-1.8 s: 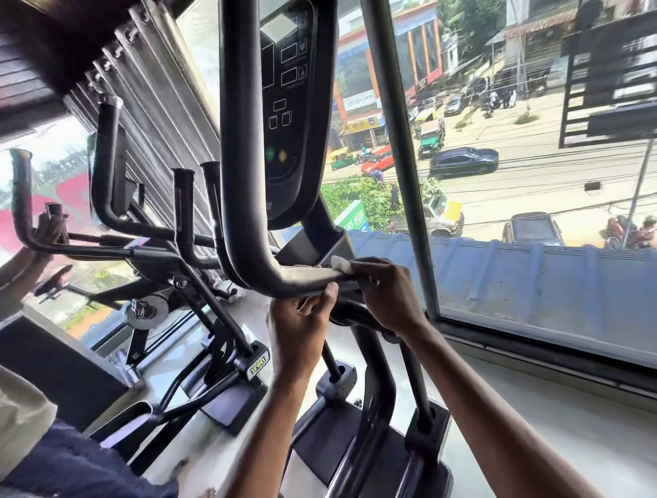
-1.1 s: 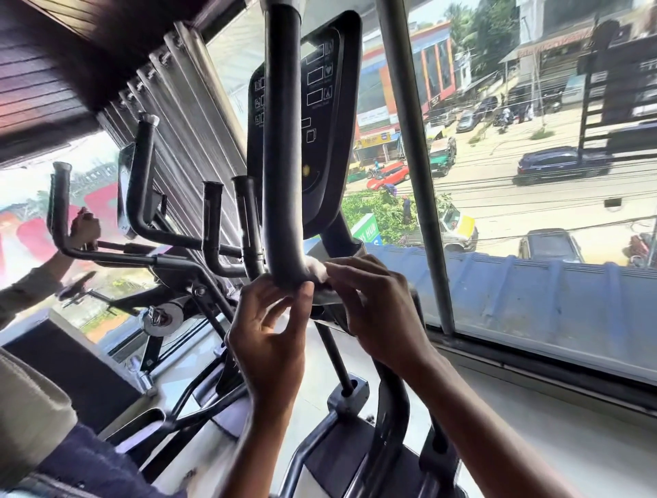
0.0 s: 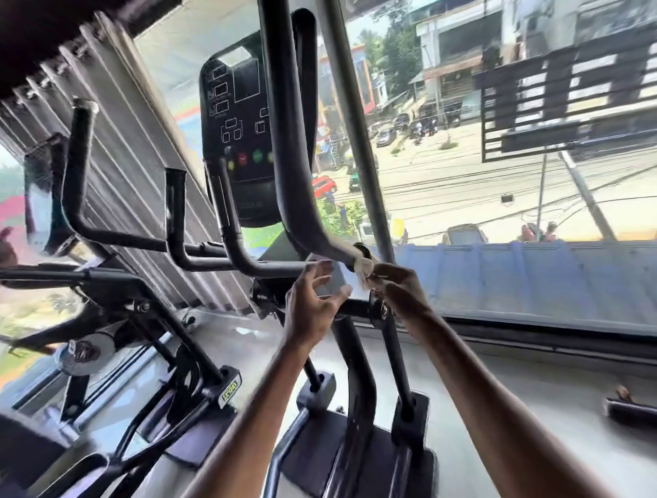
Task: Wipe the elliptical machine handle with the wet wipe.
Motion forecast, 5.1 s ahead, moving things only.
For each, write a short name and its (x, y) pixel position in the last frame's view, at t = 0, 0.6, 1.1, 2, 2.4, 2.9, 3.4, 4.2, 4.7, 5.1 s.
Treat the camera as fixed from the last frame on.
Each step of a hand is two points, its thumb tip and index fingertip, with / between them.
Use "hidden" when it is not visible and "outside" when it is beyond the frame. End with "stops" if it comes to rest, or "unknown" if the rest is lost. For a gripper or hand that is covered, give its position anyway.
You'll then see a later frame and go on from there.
white wet wipe: (363, 268) (345, 295) (352, 287) (350, 272) (347, 265) (323, 257) (283, 234) (316, 242) (344, 252) (326, 250)
left hand: (354, 287)/(335, 265) (347, 293)/(342, 295) (342, 302)/(348, 290) (314, 264)/(336, 242) (312, 263)/(335, 243) (308, 275)/(335, 244) (312, 279)/(336, 246) (342, 280)/(344, 252) (353, 278)/(352, 250) (353, 273)/(352, 258)
right hand: (369, 287)/(362, 283) (346, 299)/(342, 305) (354, 295)/(351, 290) (349, 270)/(352, 265) (342, 265)/(347, 260) (329, 258)/(329, 254) (296, 245)/(293, 229) (323, 274)/(325, 271) (352, 285)/(351, 279) (337, 272)/(341, 260)

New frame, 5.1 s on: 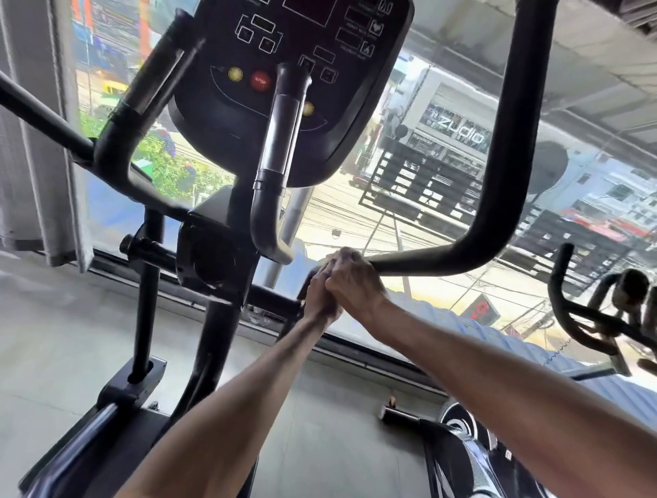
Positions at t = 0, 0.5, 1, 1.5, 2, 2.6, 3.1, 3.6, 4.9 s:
white wet wipe: (372, 256) (405, 253) (433, 223) (464, 192) (502, 152) (511, 128) (530, 114) (491, 282) (252, 262)
left hand: (343, 280)/(341, 262) (371, 282)/(363, 250) (370, 289)/(366, 257) (389, 268)/(404, 255) (448, 230)/(462, 221) (471, 229)/(473, 240) (474, 229)/(475, 238) (443, 279)/(464, 231) (241, 234)/(238, 235)
right hand: (348, 277)/(351, 265) (426, 278)/(422, 283) (418, 280)/(417, 291) (456, 255)/(459, 274) (531, 161)/(512, 165) (531, 139)/(523, 132) (542, 131)/(533, 121) (504, 282)/(493, 270) (280, 243)/(295, 250)

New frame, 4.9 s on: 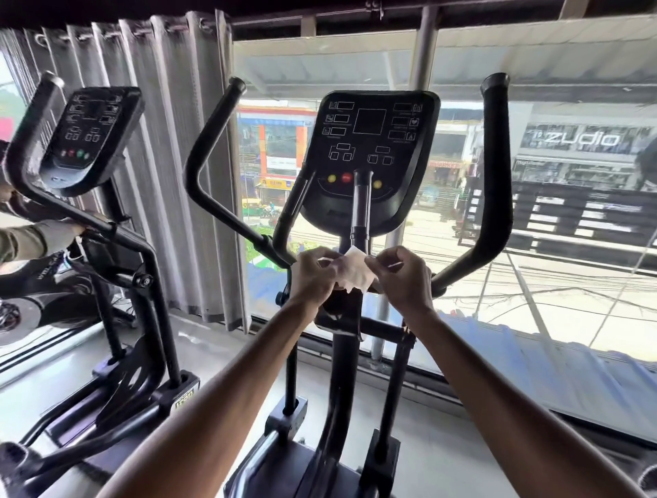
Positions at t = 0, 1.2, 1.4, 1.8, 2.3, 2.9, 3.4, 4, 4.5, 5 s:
white wet wipe: (353, 270) (357, 170) (352, 175) (349, 171) (354, 185) (362, 186) (346, 222) (348, 194) (347, 209) (354, 185)
left hand: (346, 257)/(345, 258) (353, 215)/(365, 220) (354, 216)/(363, 222) (357, 215)/(363, 225) (355, 223)/(367, 226) (352, 225)/(365, 230) (363, 232)/(367, 238) (369, 237)/(365, 243) stops
right hand: (365, 258)/(374, 261) (358, 178)/(354, 172) (352, 175)/(350, 168) (353, 173)/(351, 168) (359, 190)/(358, 181) (368, 192)/(367, 184) (344, 213)/(352, 214) (349, 196)/(351, 196) (354, 210)/(353, 203) (369, 185)/(363, 193)

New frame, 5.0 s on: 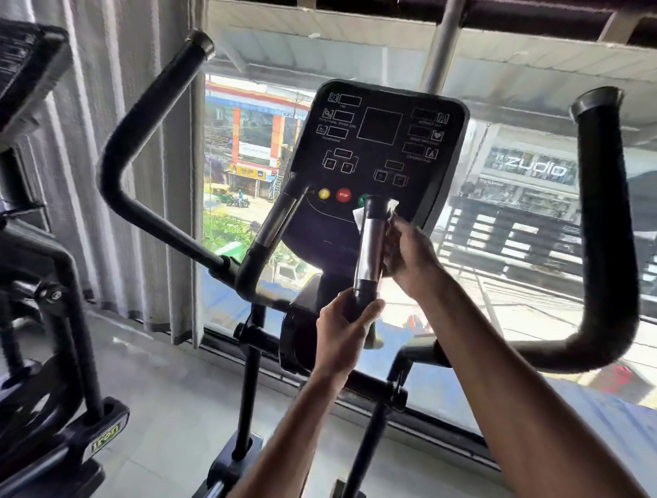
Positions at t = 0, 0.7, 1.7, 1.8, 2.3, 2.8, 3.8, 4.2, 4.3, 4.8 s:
white wet wipe: (363, 216) (377, 257) (348, 268) (350, 285) (349, 298) (363, 306) (360, 303) (365, 297) (365, 314) (380, 332)
left hand: (381, 304)/(379, 303) (385, 312)/(380, 310) (378, 328)/(376, 316) (375, 337)/(374, 322) (377, 338)/(371, 316) (372, 345)/(370, 323) (338, 334)/(359, 323) (344, 286)/(356, 282) (353, 281)/(362, 277) (362, 291)/(360, 276)
right hand: (385, 218)/(374, 228) (379, 268)/(381, 258) (355, 269)/(355, 265) (363, 291)/(360, 283) (363, 309)/(361, 301) (378, 315)/(374, 303) (364, 326)/(363, 307) (372, 315)/(373, 302) (372, 329)/(375, 312) (383, 335)/(381, 330)

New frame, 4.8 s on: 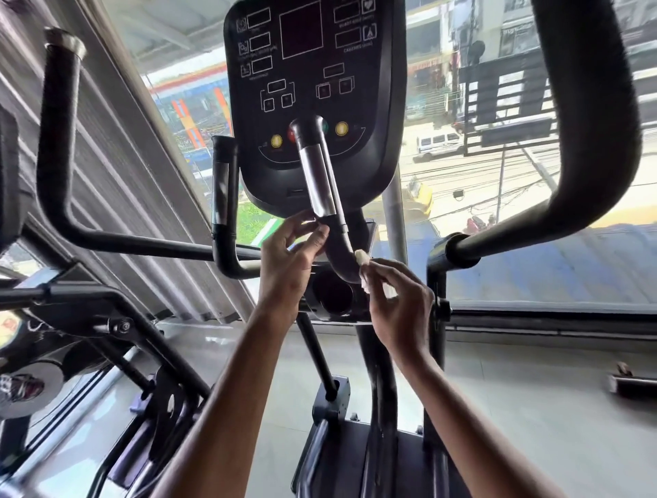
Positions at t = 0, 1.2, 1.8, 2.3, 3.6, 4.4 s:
white wet wipe: (362, 263) (363, 255) (358, 257) (374, 257) (358, 257) (392, 256)
left hand: (325, 229)/(319, 214) (342, 258)/(331, 246) (358, 279)/(341, 262) (369, 282)/(355, 268) (363, 277)/(345, 264) (372, 277)/(362, 266)
right hand: (366, 264)/(364, 260) (375, 261)/(369, 255) (367, 253)/(357, 255) (389, 261)/(381, 256) (370, 257)/(356, 253) (401, 264)/(388, 252)

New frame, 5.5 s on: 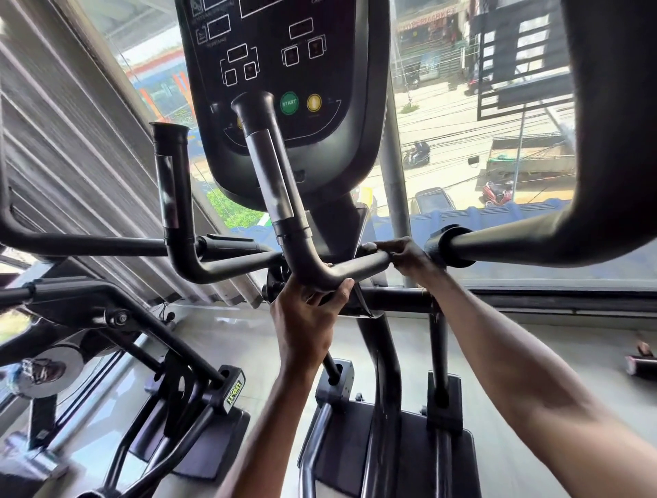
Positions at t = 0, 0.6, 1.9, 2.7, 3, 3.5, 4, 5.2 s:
white wet wipe: (369, 247) (381, 258) (354, 289) (287, 273) (276, 271) (298, 280) (334, 262) (275, 284)
left hand: (349, 283)/(334, 277) (351, 282)/(336, 276) (311, 271)/(320, 269) (299, 288)/(310, 274) (319, 294)/(327, 280) (360, 300)/(347, 276) (370, 288)/(360, 261) (332, 292)/(331, 262)
right hand: (399, 258)/(387, 246) (388, 267)/(380, 251) (346, 289)/(351, 282) (302, 273)/(292, 259) (295, 284)/(292, 275) (312, 291)/(313, 286) (339, 300)/(342, 282) (270, 296)/(300, 290)

